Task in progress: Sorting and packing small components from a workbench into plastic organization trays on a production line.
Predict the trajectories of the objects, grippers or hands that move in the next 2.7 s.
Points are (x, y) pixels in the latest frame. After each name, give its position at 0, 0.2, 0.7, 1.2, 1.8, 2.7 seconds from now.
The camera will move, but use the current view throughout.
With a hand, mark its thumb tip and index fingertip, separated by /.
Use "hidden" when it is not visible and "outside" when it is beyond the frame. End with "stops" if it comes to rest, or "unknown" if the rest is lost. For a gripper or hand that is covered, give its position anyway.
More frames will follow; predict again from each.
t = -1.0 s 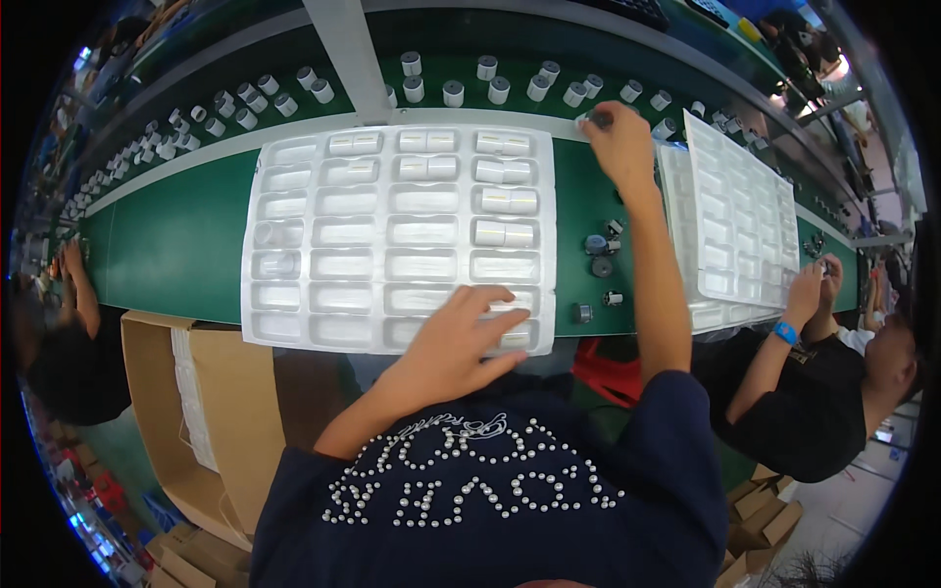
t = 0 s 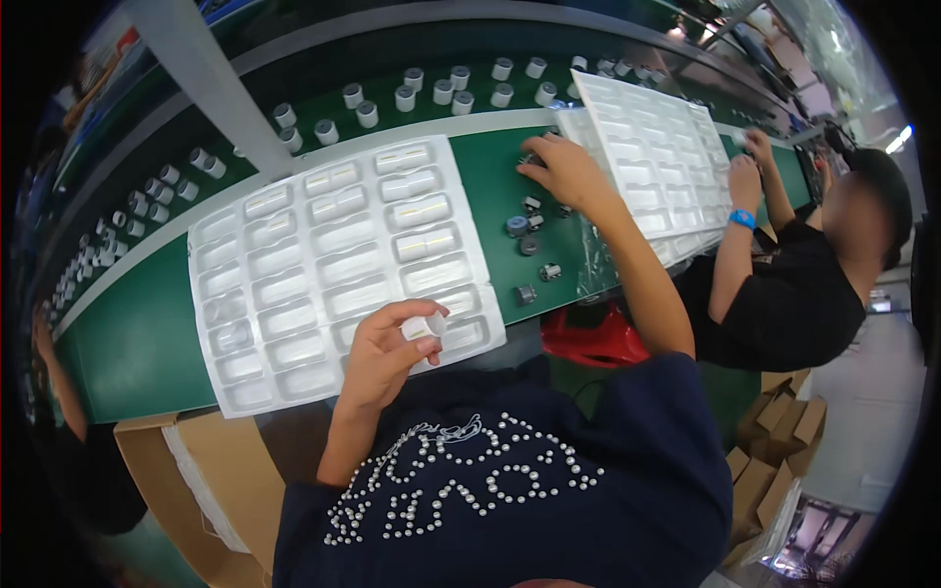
white cylindrical shell: (422, 329) (411, 324) (410, 307) (410, 289) (495, 99) (509, 97)
small gray insert: (531, 159) (518, 139) (439, 295) (434, 286) (503, 90) (512, 88)
left hand: (426, 340)/(431, 308) (401, 324)/(414, 299) (407, 312)/(410, 280) (418, 294)/(417, 264) (419, 263)/(402, 228) (418, 276)/(415, 243)
right hand: (531, 170)/(534, 149) (525, 151)/(523, 132) (451, 306)/(438, 268) (442, 302)/(432, 274) (489, 107)/(492, 86) (551, 150)/(549, 138)

